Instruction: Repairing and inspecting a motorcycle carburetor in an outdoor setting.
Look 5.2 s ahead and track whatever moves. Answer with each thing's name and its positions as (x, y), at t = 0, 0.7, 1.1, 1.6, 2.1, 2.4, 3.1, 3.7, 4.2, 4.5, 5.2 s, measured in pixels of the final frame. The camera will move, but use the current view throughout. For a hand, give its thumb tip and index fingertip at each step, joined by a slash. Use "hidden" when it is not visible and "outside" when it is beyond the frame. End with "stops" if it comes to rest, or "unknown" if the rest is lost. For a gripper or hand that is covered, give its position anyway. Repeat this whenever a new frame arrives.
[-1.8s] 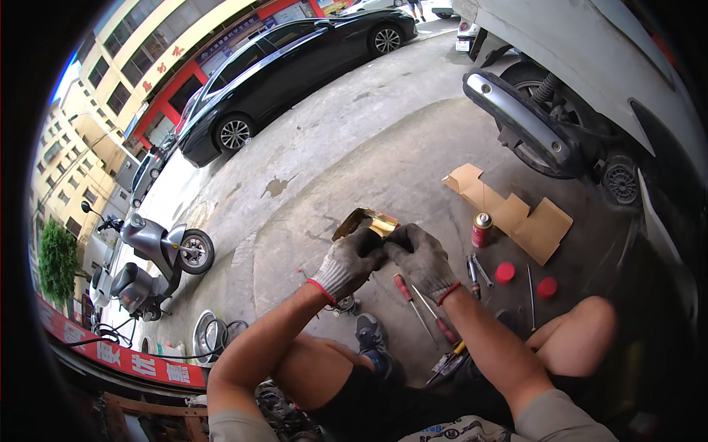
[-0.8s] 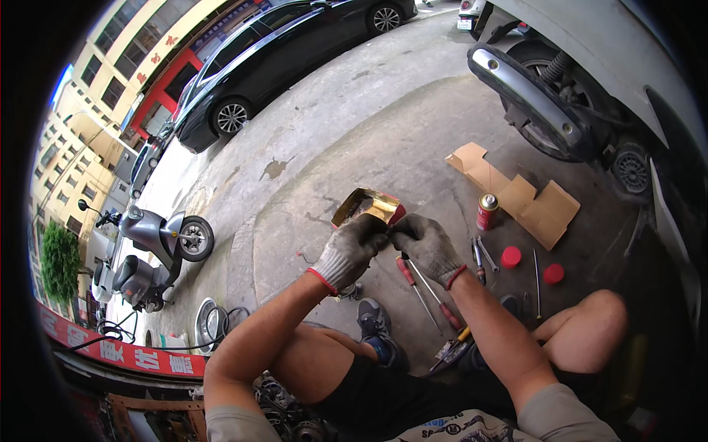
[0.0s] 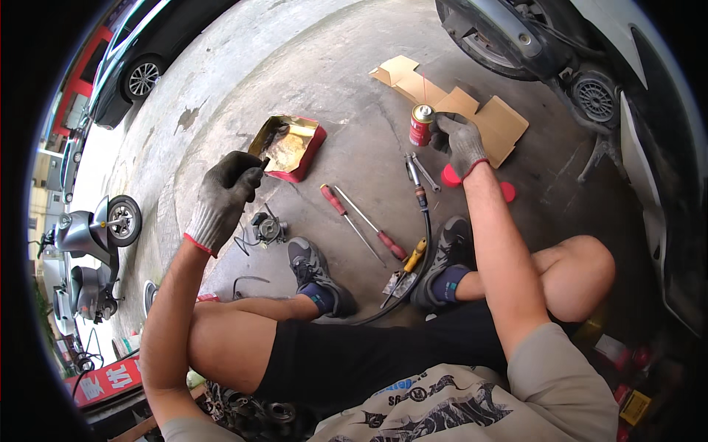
short black rubber hose: (264, 165) (275, 167) (275, 164) (264, 162) (252, 173) (259, 191) (267, 252) (273, 250) (269, 249) (264, 248) (261, 245)
metal air blow gun with hose: (415, 178) (415, 178) (415, 178) (411, 175) (302, 209) (263, 238) (273, 230) (278, 226) (277, 229) (272, 230) (379, 199)
left hand: (257, 169)/(262, 169) (267, 169)/(273, 169) (268, 168)/(273, 164) (256, 165)/(260, 164) (246, 181)/(245, 176) (254, 195)/(256, 192) (263, 182)/(265, 180) (267, 178)/(269, 178) (256, 176)/(259, 174) (252, 182)/(256, 179) (272, 188)/(276, 187)
right hand: (437, 117)/(433, 118) (485, 194)/(487, 192) (473, 225)/(477, 222) (417, 205)/(432, 195) (343, 230)/(342, 210) (303, 252)/(300, 231) (304, 243)/(307, 230) (312, 241)/(316, 231) (311, 244)/(310, 234) (296, 249)/(298, 238) (386, 199)/(391, 199)

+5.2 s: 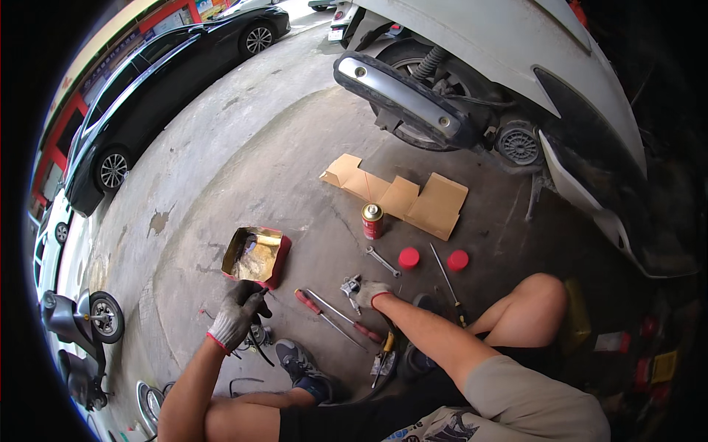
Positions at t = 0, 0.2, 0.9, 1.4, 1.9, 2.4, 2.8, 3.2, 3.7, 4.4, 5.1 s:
short black rubber hose: (258, 345) (264, 341) (257, 318) (264, 290) (270, 279) (268, 253) (262, 248) (271, 250) (271, 249) (268, 250) (265, 296)
red-handled pliers: hidden (448, 307) (448, 307) (438, 299) (406, 285) (287, 227) (266, 263) (269, 257) (274, 254) (279, 253) (321, 254)
left hand: (259, 295)/(263, 294) (268, 295)/(273, 293) (263, 288)/(267, 284) (261, 293)/(264, 288) (269, 289)/(266, 280) (267, 266)/(263, 257) (264, 255)/(264, 252) (273, 255)/(273, 253) (273, 254)/(272, 251) (270, 252)/(270, 251) (257, 257)/(261, 253)
right hand: (357, 290)/(363, 289) (384, 271)/(390, 261) (446, 318)/(451, 309) (435, 317)/(443, 300) (445, 260)/(446, 254) (335, 233)/(324, 231) (326, 284)/(307, 265) (318, 278)/(300, 245) (317, 271)/(315, 251) (310, 269)/(316, 261) (344, 269)/(354, 259)

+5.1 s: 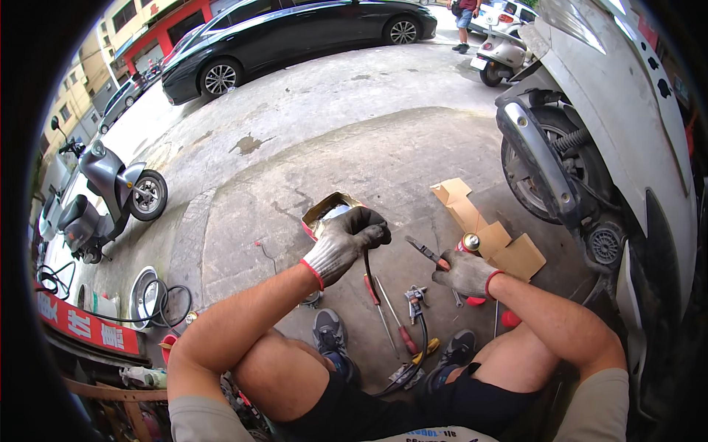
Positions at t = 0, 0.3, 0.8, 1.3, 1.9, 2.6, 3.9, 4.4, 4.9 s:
short black rubber hose: (367, 265) (341, 291) (345, 239) (362, 253) (365, 252) (364, 253) (394, 313) (400, 318) (384, 262)
red-handled pliers: (429, 254) (431, 288) hidden hidden (445, 315) stops
carburetor: (312, 298) (312, 298) (312, 298) (312, 298) (312, 298) hidden (303, 290) (286, 273) (285, 253)
left hand: (381, 228)/(384, 227) (365, 227)/(365, 225) (343, 244)/(338, 239) (358, 261)/(353, 249) (360, 262)/(358, 248) (364, 259)/(359, 245) (312, 292)/(304, 302) (270, 274)/(287, 266) (235, 237)/(277, 224)
right hand: (438, 277)/(448, 272) (440, 300)/(448, 292) (392, 284)/(395, 282) (364, 256)/(361, 256) (372, 252)/(368, 252) (372, 251)/(366, 247) (398, 289)/(396, 288) (410, 283)/(406, 282) (391, 271)/(385, 263)

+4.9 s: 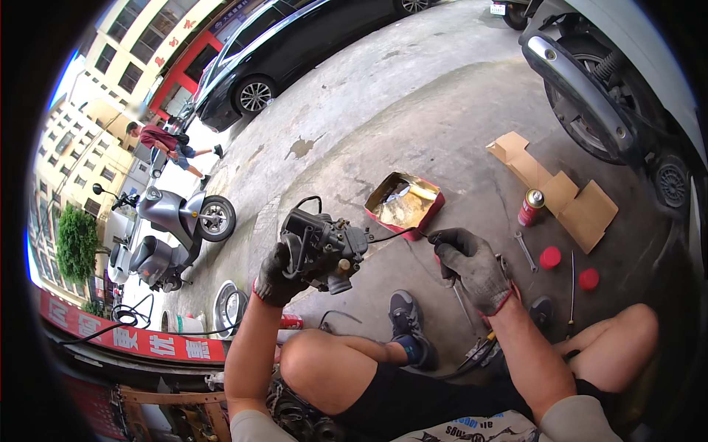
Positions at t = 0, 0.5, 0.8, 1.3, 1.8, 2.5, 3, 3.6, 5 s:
short black rubber hose: (434, 239) (416, 266) (413, 269) (416, 275) (416, 278) (413, 274) (414, 274) (413, 276) (448, 312)
carburetor: (323, 250) (362, 271) (365, 276) (371, 282) (376, 284) (376, 281) stops
left hand: (277, 244)/(321, 221) (317, 255)/(355, 249) (316, 259)/(353, 252) (332, 268)/(365, 268) (353, 278)/(385, 262) (351, 272)/(383, 255) (352, 264)/(379, 248) (353, 276)/(378, 250) (356, 266)/(374, 240)
right hand: (442, 247)/(436, 240) (426, 270)/(422, 261) (423, 272)/(422, 264) (424, 276)/(421, 267) (422, 281)/(424, 272) (420, 277)/(420, 268) (421, 277)/(415, 262) (422, 280)/(413, 271) (418, 272)/(413, 269)

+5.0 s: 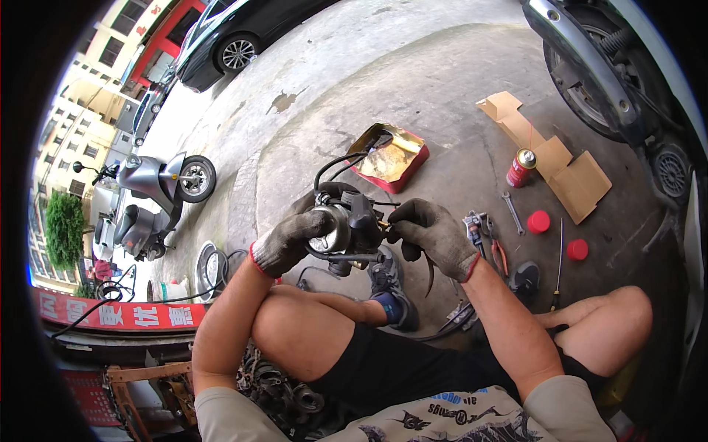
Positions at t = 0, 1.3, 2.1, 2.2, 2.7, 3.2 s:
short black rubber hose: (429, 271) (397, 200) (396, 200) (398, 205) (391, 206) (388, 217)
carburetor: (346, 229) (374, 244) (338, 209) (337, 209) (340, 216) (343, 231)
left hand: (325, 215)/(349, 189) (351, 251)/(397, 208) (298, 200)/(346, 179) (299, 201)/(340, 182) (303, 208)/(344, 176) (319, 233)/(349, 184)
right hand: (397, 226)/(391, 222) (405, 167)/(388, 175) (409, 201)/(408, 197) (407, 208)/(408, 203) (403, 211)/(404, 206) (398, 216)/(395, 212)

